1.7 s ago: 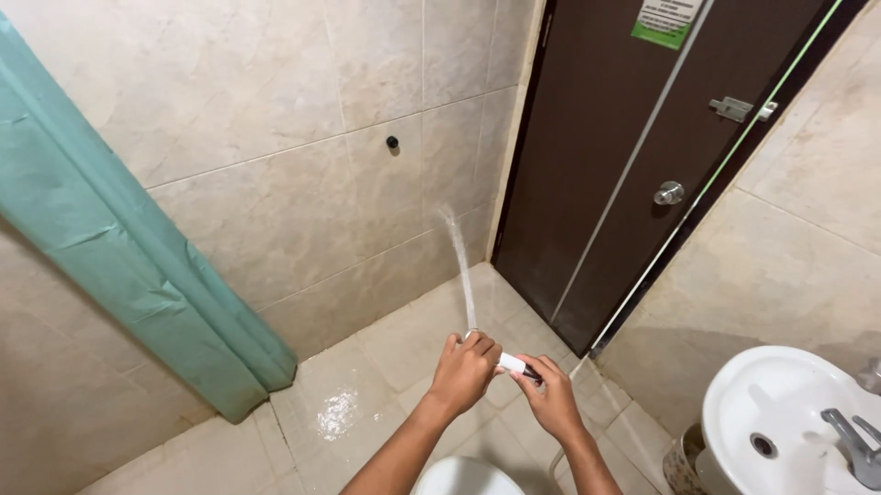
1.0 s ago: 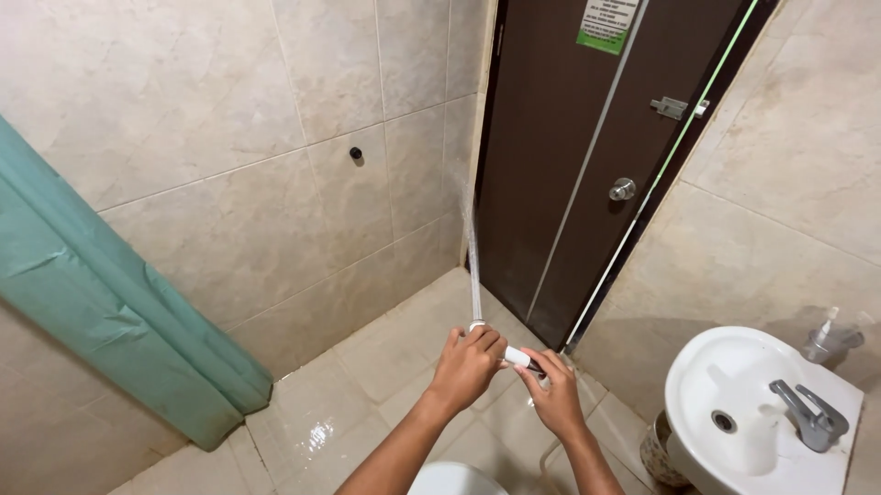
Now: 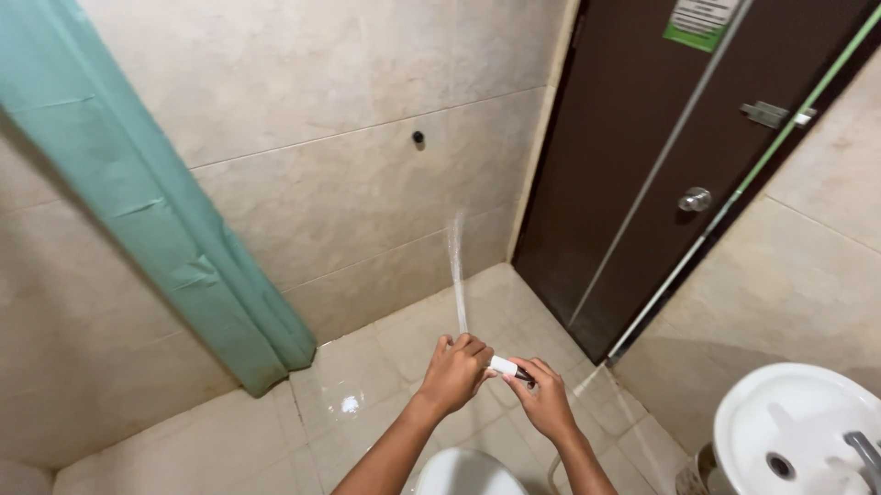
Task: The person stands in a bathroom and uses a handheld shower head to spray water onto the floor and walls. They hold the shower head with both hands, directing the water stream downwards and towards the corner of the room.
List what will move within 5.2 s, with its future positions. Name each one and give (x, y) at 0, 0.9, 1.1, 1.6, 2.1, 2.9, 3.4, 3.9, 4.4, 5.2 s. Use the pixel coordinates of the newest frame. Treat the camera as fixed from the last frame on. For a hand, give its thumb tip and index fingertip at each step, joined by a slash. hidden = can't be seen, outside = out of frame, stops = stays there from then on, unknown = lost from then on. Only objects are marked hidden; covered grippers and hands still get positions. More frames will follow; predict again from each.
white handheld shower head with hose: (497, 363) (468, 351) (474, 351) (447, 355) (411, 371) (418, 398) (405, 398) (416, 394) (441, 388) (446, 382)
left hand: (493, 375)/(489, 361) (462, 366)/(459, 345) (469, 367)/(465, 345) (443, 372)/(437, 352) (408, 391)/(401, 370) (401, 429)/(398, 397) (387, 429)/(386, 389) (397, 431)/(398, 384) (416, 424)/(424, 375) (424, 416)/(427, 373)
right hand: (505, 378)/(509, 362) (475, 365)/(481, 347) (482, 366)/(487, 348) (456, 369)/(461, 350) (421, 383)/(423, 366) (418, 422)/(419, 406) (399, 418)/(405, 408) (410, 412)/(413, 403) (435, 403)/(437, 391) (440, 397)/(447, 393)

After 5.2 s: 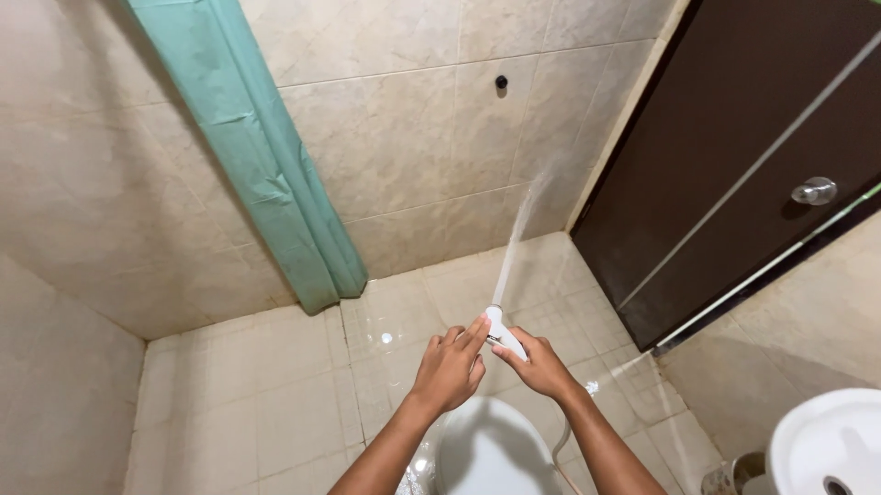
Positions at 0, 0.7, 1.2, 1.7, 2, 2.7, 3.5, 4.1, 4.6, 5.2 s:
white handheld shower head with hose: (502, 334) (433, 341) (388, 341) (358, 321) (367, 305) (446, 270) (515, 234) (518, 236) (493, 257) (425, 302)
left hand: (476, 362)/(486, 322) (415, 373)/(414, 334) (371, 373)/(366, 336) (340, 349)/(340, 316) (346, 328)/(349, 295) (424, 287)/(432, 259) (493, 249)/(503, 222) (493, 252)/(507, 223) (467, 275)/(481, 244) (399, 322)/(413, 290)
right hand: (494, 348)/(500, 346) (429, 356)/(439, 357) (386, 356)/(402, 358) (353, 334)/(368, 337) (361, 316)/(376, 321) (436, 280)/(448, 288) (505, 245)/(514, 249) (506, 245)/(516, 249) (480, 263)/(491, 268) (408, 313)/(425, 317)

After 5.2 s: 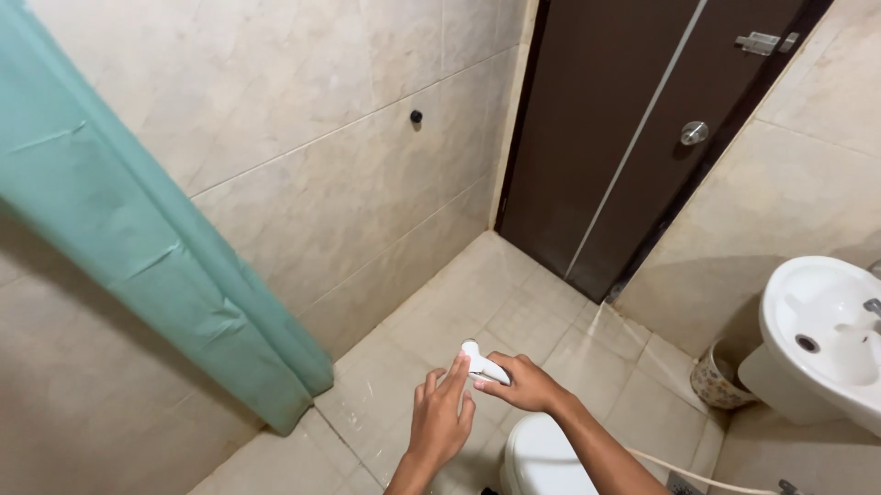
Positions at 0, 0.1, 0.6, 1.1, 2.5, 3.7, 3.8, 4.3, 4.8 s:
white handheld shower head with hose: (483, 364) (477, 374) (477, 386) (509, 364) (539, 333) (461, 394) (454, 399) (450, 396) (468, 372)
left hand: (467, 398)/(464, 357) (460, 409)/(456, 368) (461, 424)/(456, 380) (493, 399)/(488, 357) (529, 365)/(518, 329) (458, 433)/(441, 398) (453, 439)/(434, 403) (451, 437)/(431, 404) (470, 414)/(447, 376)
right hand: (476, 384)/(486, 379) (468, 396)/(479, 389) (469, 407)/(481, 399) (502, 384)/(510, 376) (540, 350)/(544, 347) (468, 414)/(473, 404) (462, 422)/(467, 408) (463, 421)/(458, 401) (479, 398)/(479, 378)

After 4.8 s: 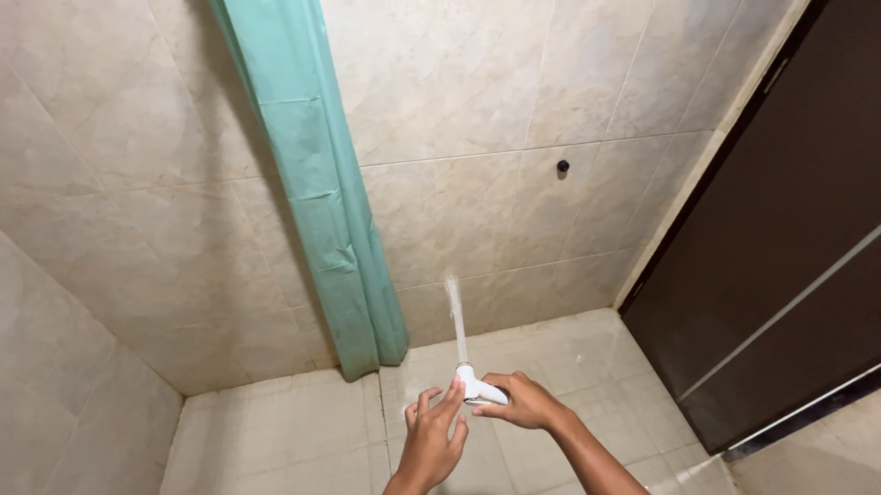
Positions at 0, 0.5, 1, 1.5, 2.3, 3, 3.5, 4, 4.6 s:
white handheld shower head with hose: (479, 388) (513, 379) (549, 382) (570, 382) (608, 372) (661, 353) (641, 371) (600, 398) (546, 421)
left hand: (462, 421)/(460, 379) (492, 415)/(494, 371) (524, 414)/(530, 371) (547, 409)/(552, 369) (582, 400)/(587, 361) (633, 378)/(645, 340) (618, 396)/(625, 355) (578, 420)/(585, 384) (524, 437)/(532, 403)
right hand: (476, 413)/(488, 401) (502, 405)/(512, 390) (536, 401)/(544, 392) (556, 403)/(561, 388) (600, 390)/(598, 363) (652, 371)/(655, 340) (633, 388)/(631, 362) (592, 414)/(592, 388) (532, 435)/(542, 408)

